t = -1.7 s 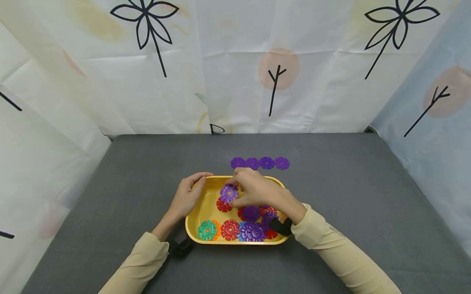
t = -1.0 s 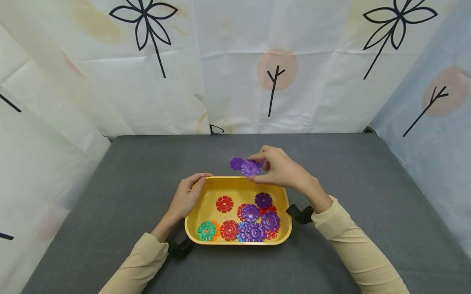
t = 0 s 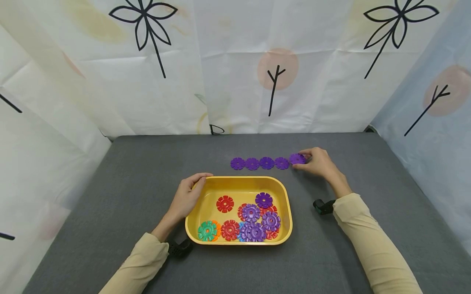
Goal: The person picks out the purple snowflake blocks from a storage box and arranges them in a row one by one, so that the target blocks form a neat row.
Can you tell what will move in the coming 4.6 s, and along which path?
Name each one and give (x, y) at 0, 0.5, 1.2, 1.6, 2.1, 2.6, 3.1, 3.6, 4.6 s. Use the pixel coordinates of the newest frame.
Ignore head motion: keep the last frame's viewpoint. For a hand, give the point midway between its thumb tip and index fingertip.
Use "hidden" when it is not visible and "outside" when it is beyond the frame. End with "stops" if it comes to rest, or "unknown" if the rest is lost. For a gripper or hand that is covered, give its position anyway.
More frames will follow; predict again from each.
right hand: (296, 160) (296, 163) (294, 161) (284, 163) (265, 181) (244, 211) (243, 215) (244, 216) (238, 215)

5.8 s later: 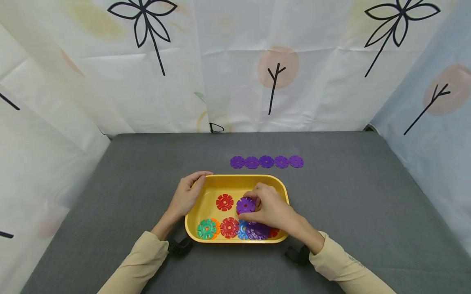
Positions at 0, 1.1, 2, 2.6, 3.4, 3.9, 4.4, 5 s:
purple snowflake block: (246, 206) (291, 164) (313, 161) stops
right hand: (239, 210) (289, 165) (310, 161) (310, 160) (295, 159) (262, 191) (253, 232) (248, 228)

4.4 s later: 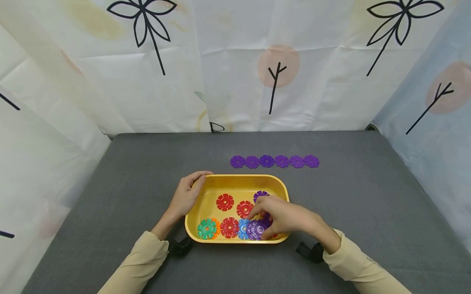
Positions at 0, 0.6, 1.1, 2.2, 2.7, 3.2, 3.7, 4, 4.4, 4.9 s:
purple snowflake block: (260, 229) (258, 223) (253, 221) (272, 178) (300, 159) (320, 157) (333, 158) (329, 160) stops
right hand: (253, 232) (248, 228) (247, 227) (267, 181) (297, 160) (317, 157) (331, 158) (328, 159) stops

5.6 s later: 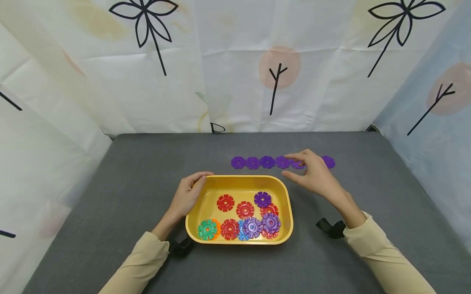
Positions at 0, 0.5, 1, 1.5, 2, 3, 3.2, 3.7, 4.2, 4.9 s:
purple snowflake block: (252, 227) (252, 227) (252, 228) (252, 227) (252, 224) (324, 157) (337, 158) (343, 162) stops
right hand: (283, 168) (248, 215) (245, 234) (246, 234) (245, 230) (320, 157) (334, 157) (342, 160) (341, 162) (300, 157)

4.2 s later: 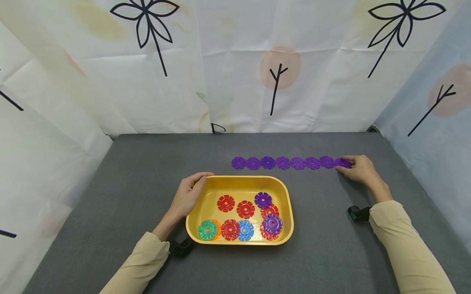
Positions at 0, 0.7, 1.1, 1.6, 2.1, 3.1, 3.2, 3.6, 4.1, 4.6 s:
dark purple snowflake block: (263, 200) (263, 200) (263, 200) (262, 200) (257, 203) (253, 197) (261, 187) (315, 157) (353, 160) (359, 165)
right hand: (342, 163) (301, 158) (266, 183) (253, 203) (252, 208) (251, 200) (260, 191) (313, 159) (354, 161) (364, 165)

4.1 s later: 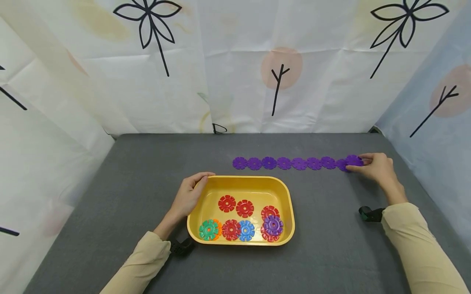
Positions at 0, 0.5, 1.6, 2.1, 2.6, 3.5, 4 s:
purple snowflake block: (273, 225) (273, 225) (273, 225) (273, 226) (268, 221) (286, 182) (358, 156)
right hand: (356, 162) (366, 166) (269, 194) (270, 230) (263, 230) (284, 184) (356, 157)

